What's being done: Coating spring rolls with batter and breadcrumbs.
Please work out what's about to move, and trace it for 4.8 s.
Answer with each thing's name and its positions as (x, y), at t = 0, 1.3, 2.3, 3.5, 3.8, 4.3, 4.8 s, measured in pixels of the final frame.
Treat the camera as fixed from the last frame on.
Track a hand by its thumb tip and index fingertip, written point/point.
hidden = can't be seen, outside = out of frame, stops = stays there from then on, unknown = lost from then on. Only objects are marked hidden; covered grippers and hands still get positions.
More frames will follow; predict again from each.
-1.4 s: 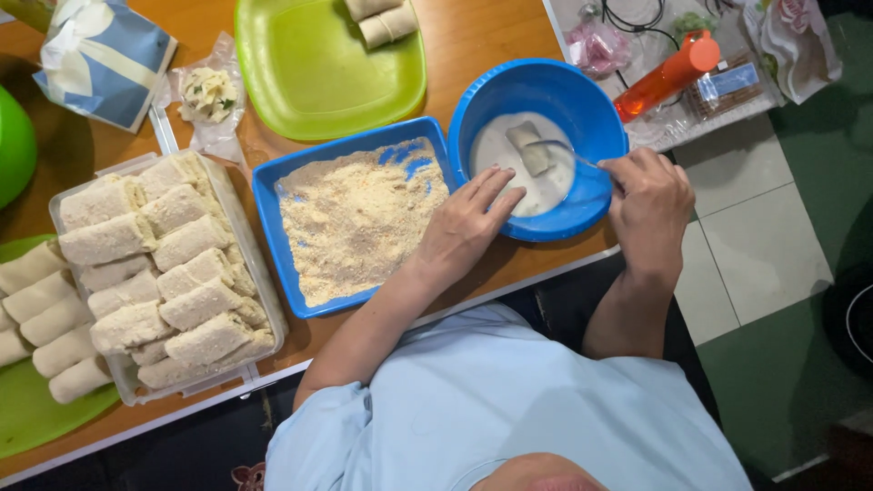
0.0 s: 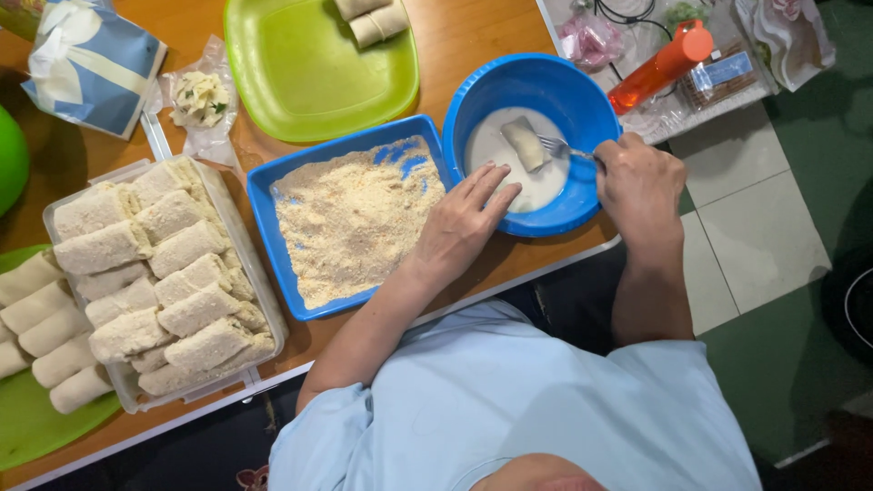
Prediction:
metal fork: (570, 150) (515, 189) (569, 118) (549, 152) (536, 144) (521, 144) (580, 156)
pale spring roll: (525, 145) (483, 156) (516, 128) (505, 142) (492, 146) (501, 152) (515, 147)
left hand: (493, 209)/(513, 184) (499, 215)/(515, 163) (502, 215)/(514, 161) (481, 194)/(499, 144) stops
right hand: (598, 160)/(602, 158) (550, 202)/(548, 200) (615, 136)/(605, 139) (577, 156)/(576, 154) (568, 157)/(570, 151) (553, 157)/(551, 159) (613, 163)/(611, 159)

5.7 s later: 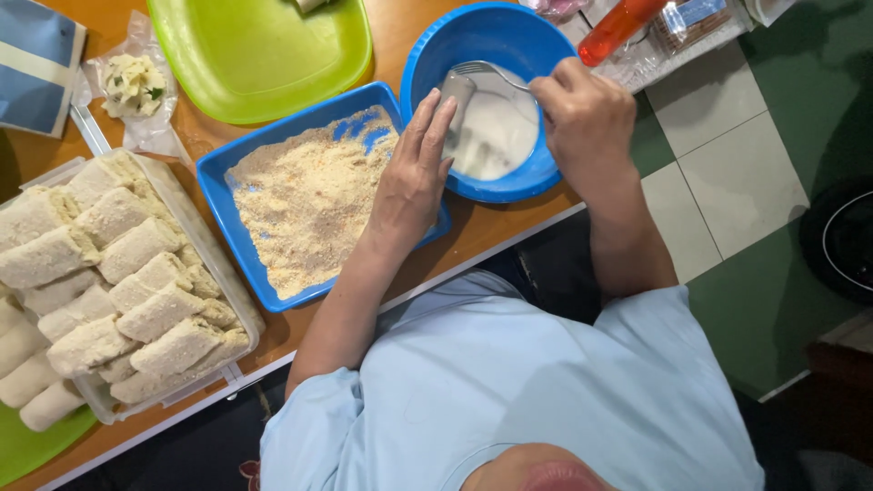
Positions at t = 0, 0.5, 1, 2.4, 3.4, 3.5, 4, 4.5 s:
metal fork: (499, 72) (491, 98) (551, 99) (501, 131) (499, 133) (500, 132) (509, 138) (528, 107)
pale spring roll: (457, 102) (458, 103) (479, 145) hidden (468, 157) (469, 156) (477, 137) (498, 81)
left hand: (445, 162)/(449, 101) (446, 162)/(450, 101) (445, 161)/(451, 102) (460, 144)/(455, 136) (456, 136)/(454, 139) (459, 137)/(456, 139) (467, 135)/(466, 127) (493, 105)/(498, 86)
right hand: (543, 94)/(536, 94) (527, 104)/(523, 110) (588, 101)/(584, 102) (530, 119)/(522, 113) (530, 123)/(522, 116) (530, 124)/(523, 117) (551, 124)/(541, 117) (549, 111)/(541, 103)

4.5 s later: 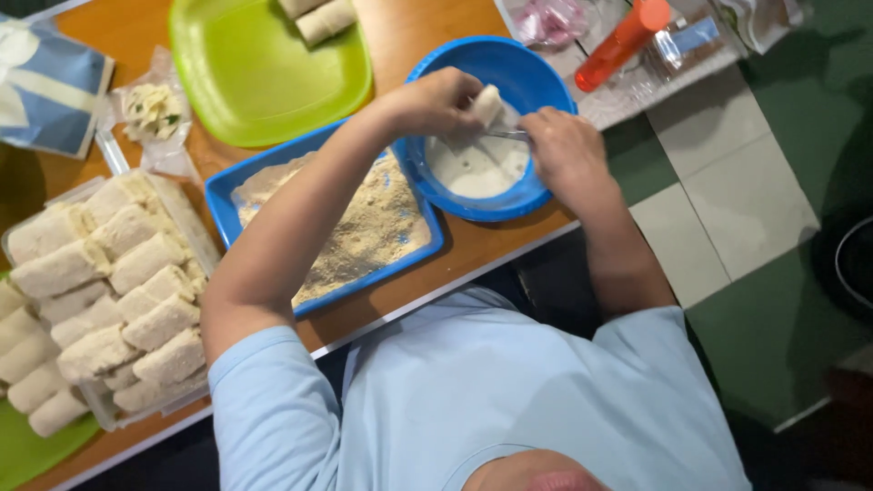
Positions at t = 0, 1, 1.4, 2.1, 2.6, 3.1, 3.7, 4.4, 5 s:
metal fork: (507, 134) (493, 144) stops
pale spring roll: (483, 109) (498, 115) (498, 116) (435, 150) (305, 191) (338, 208) (343, 217) (327, 223) (331, 208)
left hand: (478, 131)/(483, 113) (492, 135)/(490, 109) (480, 133)/(490, 101) (404, 158)/(420, 134) (295, 211)/(294, 187) (323, 255)/(307, 211) (325, 268)/(301, 231) (330, 247)/(310, 214) (323, 222)/(317, 209)
right hand: (531, 137)/(523, 129) (511, 122)/(509, 95) (502, 133)/(502, 103) (438, 168)/(434, 135) (323, 196)/(309, 184) (369, 242)/(362, 189) (397, 222)/(382, 199) (349, 239)/(322, 209) (353, 211)/(326, 188)

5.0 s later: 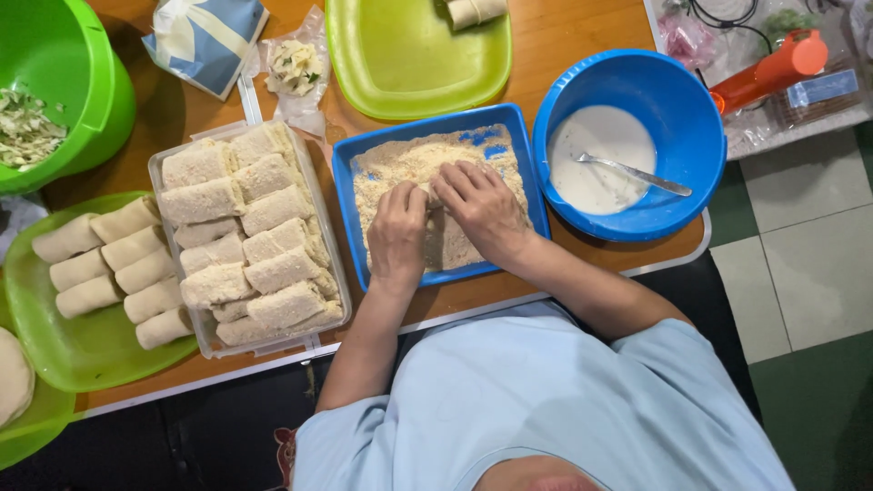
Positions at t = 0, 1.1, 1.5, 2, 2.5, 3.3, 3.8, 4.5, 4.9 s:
pale spring roll: (432, 198) (437, 190) (431, 186) (435, 183) (448, 182) stops
left hand: (420, 209)/(419, 196) (413, 222)/(410, 205) (407, 213)/(411, 165) (418, 224)/(425, 183) (438, 261)/(403, 203) (413, 204)/(418, 181) (423, 222)/(430, 180) (424, 265)/(400, 202) (428, 249)/(409, 209)
right hand: (453, 205)/(437, 178) (436, 219)/(428, 212) (453, 206)/(439, 174) (446, 232)/(439, 185) (476, 252)/(483, 215) (447, 199)/(437, 188) (458, 221)/(444, 180) (484, 251)/(490, 214) (455, 253)/(442, 225)

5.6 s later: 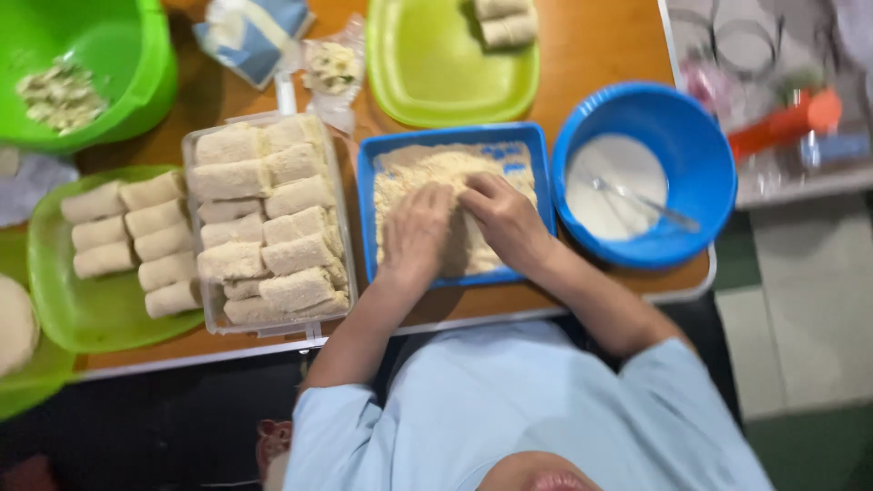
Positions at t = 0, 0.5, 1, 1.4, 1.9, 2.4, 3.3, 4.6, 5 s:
left hand: (437, 211)/(445, 190) (456, 215)/(451, 206) (461, 214)/(461, 200) (455, 211)/(460, 171) (459, 220)/(475, 164) (470, 210)/(472, 203) (471, 217)/(475, 211) (476, 216)/(479, 200) (477, 218)/(474, 204)
right hand: (470, 214)/(457, 201) (474, 219)/(478, 215) (479, 213)/(479, 203) (490, 203)/(483, 192) (476, 207)/(457, 192) (482, 204)/(478, 194) stops

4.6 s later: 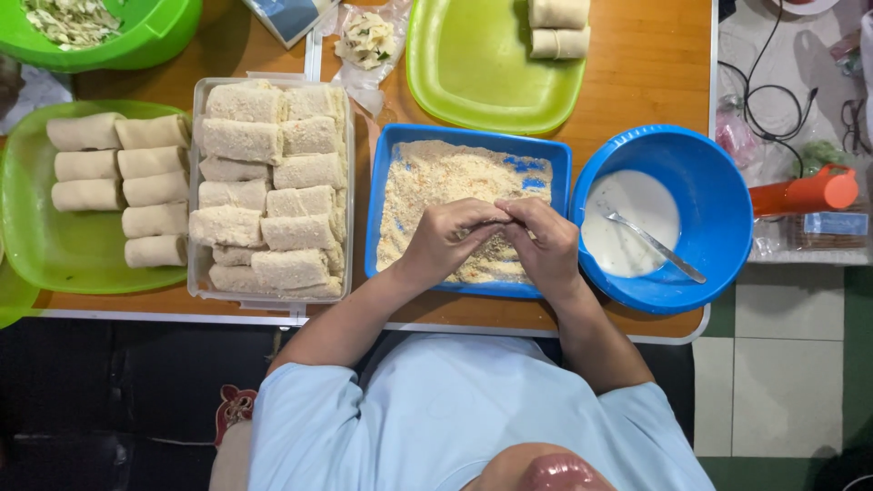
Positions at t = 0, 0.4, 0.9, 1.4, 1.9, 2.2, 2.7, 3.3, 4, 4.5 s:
left hand: (499, 229)/(506, 214) (500, 231)/(500, 218) (497, 227)/(492, 220) (484, 212)/(492, 193) (495, 223)/(495, 210) (489, 217)/(498, 206) (510, 242)/(515, 226) (504, 233)/(504, 219) (490, 221)/(500, 205) (497, 233)/(515, 218)

